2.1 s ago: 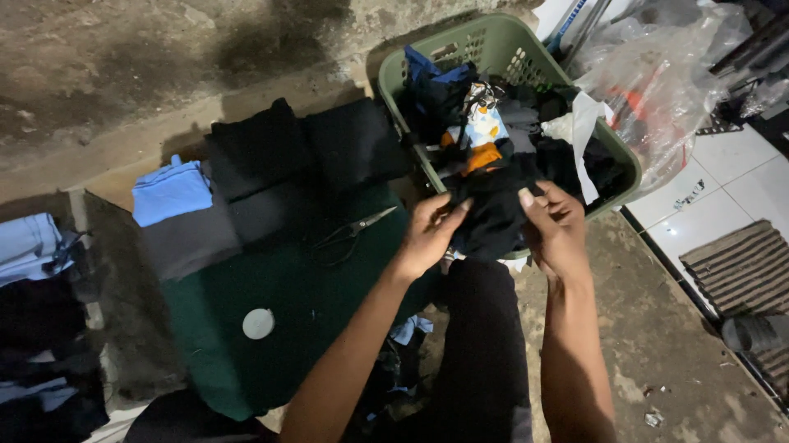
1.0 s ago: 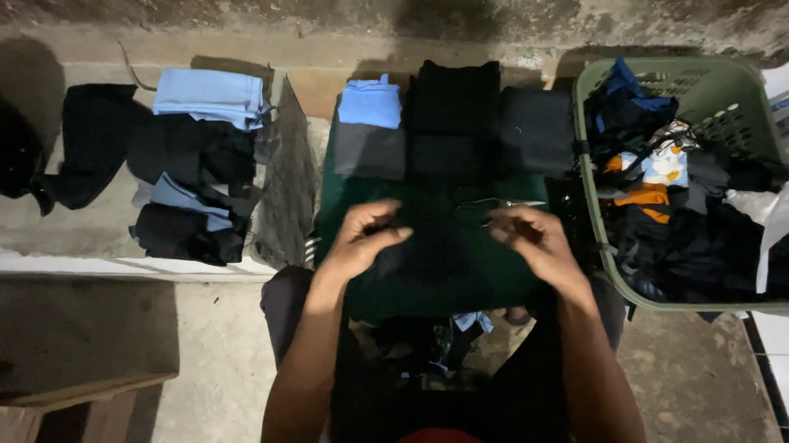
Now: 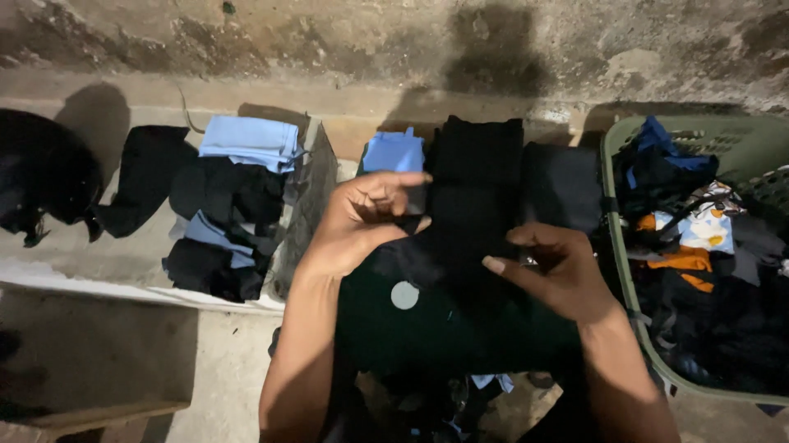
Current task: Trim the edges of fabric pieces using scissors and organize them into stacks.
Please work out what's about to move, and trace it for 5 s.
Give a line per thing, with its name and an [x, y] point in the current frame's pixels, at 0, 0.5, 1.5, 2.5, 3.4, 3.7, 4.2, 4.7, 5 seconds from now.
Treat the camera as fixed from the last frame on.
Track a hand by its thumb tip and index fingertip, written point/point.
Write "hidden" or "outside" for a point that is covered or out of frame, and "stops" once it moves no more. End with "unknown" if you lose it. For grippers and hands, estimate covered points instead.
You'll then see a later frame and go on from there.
black fabric piece: [446, 250] [444, 235] [402, 217] [476, 273] [457, 248] [460, 250] [466, 255] stops
left hand: [423, 229]/[422, 185] [430, 195]/[423, 160] [348, 149]/[334, 148] [499, 266]/[480, 264] [485, 245]/[448, 251] [494, 260]/[461, 256] [500, 274]/[456, 260] stops
right hand: [492, 269]/[507, 255] [463, 262]/[476, 274] [486, 269]/[489, 273] [501, 249]/[497, 242] [498, 272]/[491, 248] [501, 261]/[490, 249] [495, 254]/[494, 268] [511, 246]/[497, 254] [498, 254]/[499, 269]

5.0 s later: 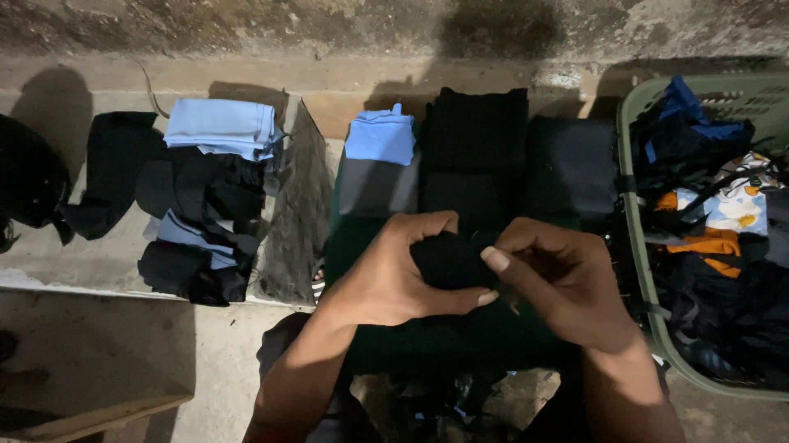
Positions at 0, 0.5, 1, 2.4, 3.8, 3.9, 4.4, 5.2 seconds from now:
right hand: [492, 257]/[494, 275] [493, 249]/[496, 272] [512, 245]/[490, 260] [500, 266]/[493, 264] [498, 253]/[498, 268] [499, 252]/[500, 269] [529, 237]/[520, 246] [500, 269]/[493, 274]

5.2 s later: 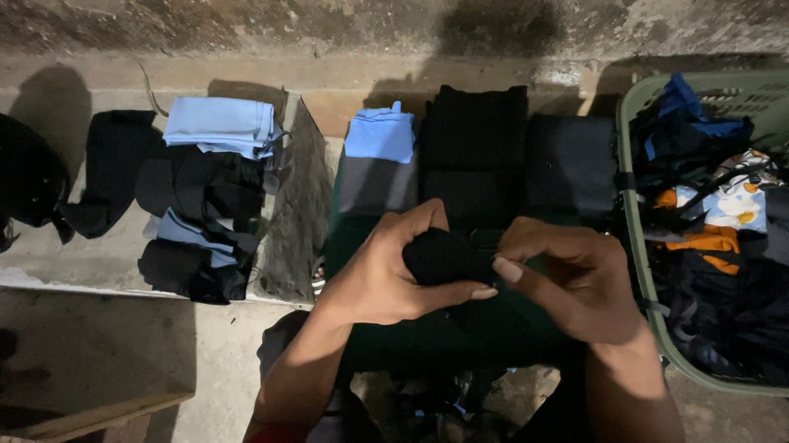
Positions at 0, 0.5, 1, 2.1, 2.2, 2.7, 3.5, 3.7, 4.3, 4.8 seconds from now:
black fabric piece: [449, 258] [438, 254] [449, 259] [450, 255] [449, 255] [452, 254] [457, 242] [455, 243] [409, 243] [425, 235]
left hand: [488, 291]/[431, 258] [481, 287]/[423, 254] [486, 293]/[438, 261] [485, 289]/[434, 256] [485, 289]/[433, 255] [488, 287]/[436, 251] [496, 265]/[439, 246] [495, 267]/[433, 247] [460, 253]/[397, 242] [472, 242]/[414, 231]
right hand: [500, 268]/[493, 272] [545, 249]/[533, 249] [506, 268]/[496, 257] [522, 253]/[510, 256] [525, 252]/[510, 252] [499, 262]/[500, 267] [521, 235]/[520, 252] [536, 228]/[536, 249] [494, 303]/[490, 283] [506, 207]/[508, 214]

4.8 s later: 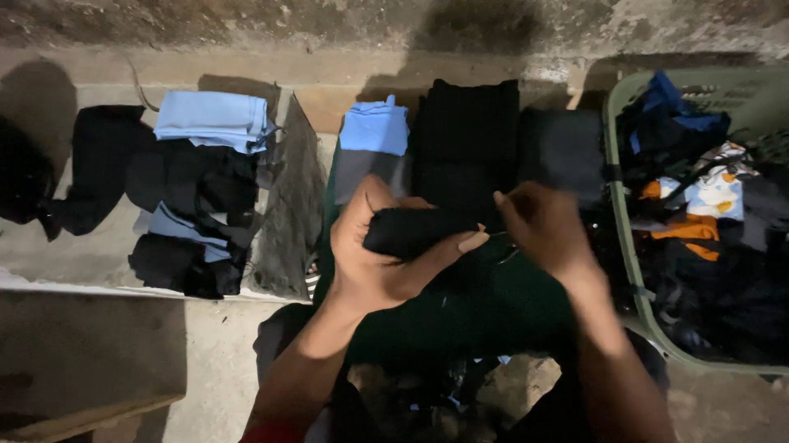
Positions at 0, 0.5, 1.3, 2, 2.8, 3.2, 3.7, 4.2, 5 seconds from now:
black fabric piece: [422, 233] [430, 273] [474, 293] [478, 289] [482, 290] [490, 293] [487, 287] [464, 276] [480, 290]
left hand: [469, 238]/[411, 229] [477, 293]/[429, 265] [509, 327]/[456, 293] [515, 315]/[450, 283] [515, 319]/[461, 284] [526, 321]/[476, 286] [523, 316]/[469, 282] [510, 302]/[443, 273] [524, 316]/[470, 283]
right hand: [498, 205]/[500, 212] [492, 226]/[501, 223] [510, 290]/[506, 289] [535, 265]/[530, 280] [518, 276]/[510, 264] [515, 280]/[515, 281] [535, 264]/[533, 271] [594, 257]/[588, 277] [509, 283]/[504, 270]

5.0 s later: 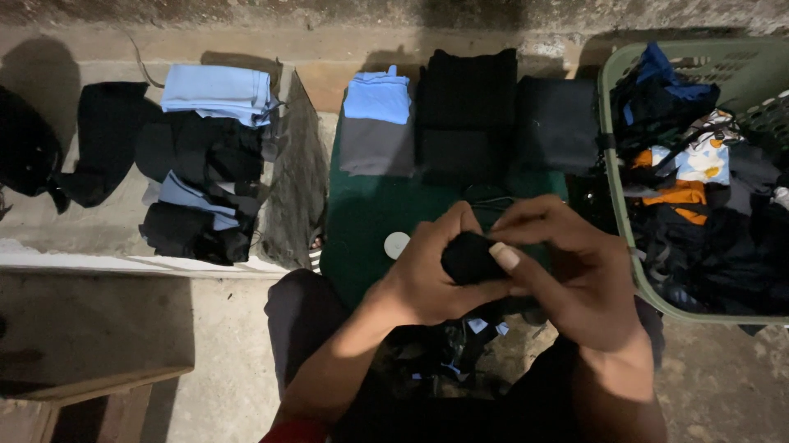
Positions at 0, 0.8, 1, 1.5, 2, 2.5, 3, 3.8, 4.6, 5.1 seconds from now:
black fabric piece: [475, 260] [458, 246] [458, 247] [472, 258] [480, 260] [480, 260] [472, 248] [430, 227] [435, 220] [420, 231]
black-handled metal scissors: [513, 202] [513, 202] [513, 202] [513, 202] [513, 202] [513, 202] [513, 202] [513, 202] [524, 213] [538, 249]
left hand: [517, 284]/[465, 254] [499, 272]/[438, 243] [503, 273]/[437, 244] [512, 281]/[466, 257] [518, 282]/[472, 256] [520, 281]/[471, 255] [515, 271]/[453, 242] [484, 246]/[414, 222] [482, 237]/[417, 213] [474, 256]/[411, 221]
right hand: [503, 251]/[498, 239] [555, 264]/[559, 254] [536, 324]/[533, 279] [511, 251]/[501, 227] [502, 244]/[501, 243] [505, 239]/[498, 242] [583, 212]/[568, 229] [527, 196]/[523, 220] [499, 217]/[507, 227] [534, 236]/[537, 232]

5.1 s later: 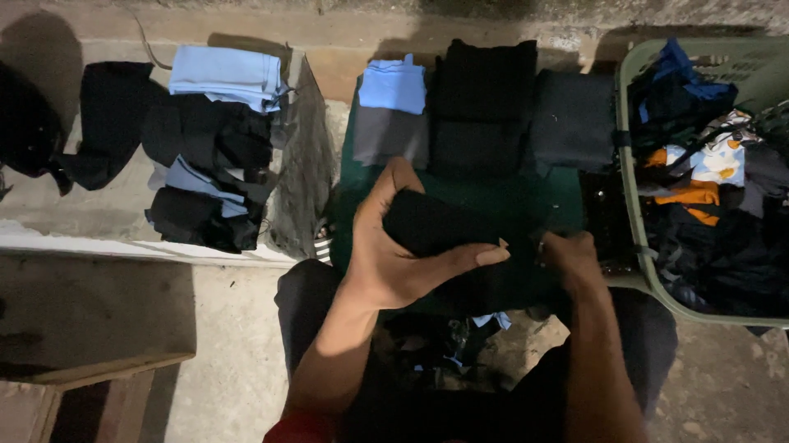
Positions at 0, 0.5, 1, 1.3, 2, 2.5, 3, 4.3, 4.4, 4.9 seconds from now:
black fabric piece: [440, 225] [422, 226] [416, 221] [415, 222] [424, 228] stops
black-handled metal scissors: [545, 246] [569, 230] [531, 259] [527, 269] [516, 282] [513, 284] [521, 286] stops
left hand: [495, 253]/[431, 215] [477, 255]/[407, 220] [472, 250]/[396, 215] [467, 249]/[394, 218] [474, 259]/[412, 226] [474, 264]/[415, 224] [476, 262]/[418, 222] [479, 264]/[429, 221] stops
right hand: [540, 232]/[543, 229] [562, 279]/[563, 266] [561, 322]/[508, 269] [568, 330]/[518, 240] [538, 338]/[493, 284] [533, 335]/[482, 294] [520, 332]/[503, 317] [525, 341]/[525, 332] [527, 317]/[520, 327] [525, 331]/[525, 329]

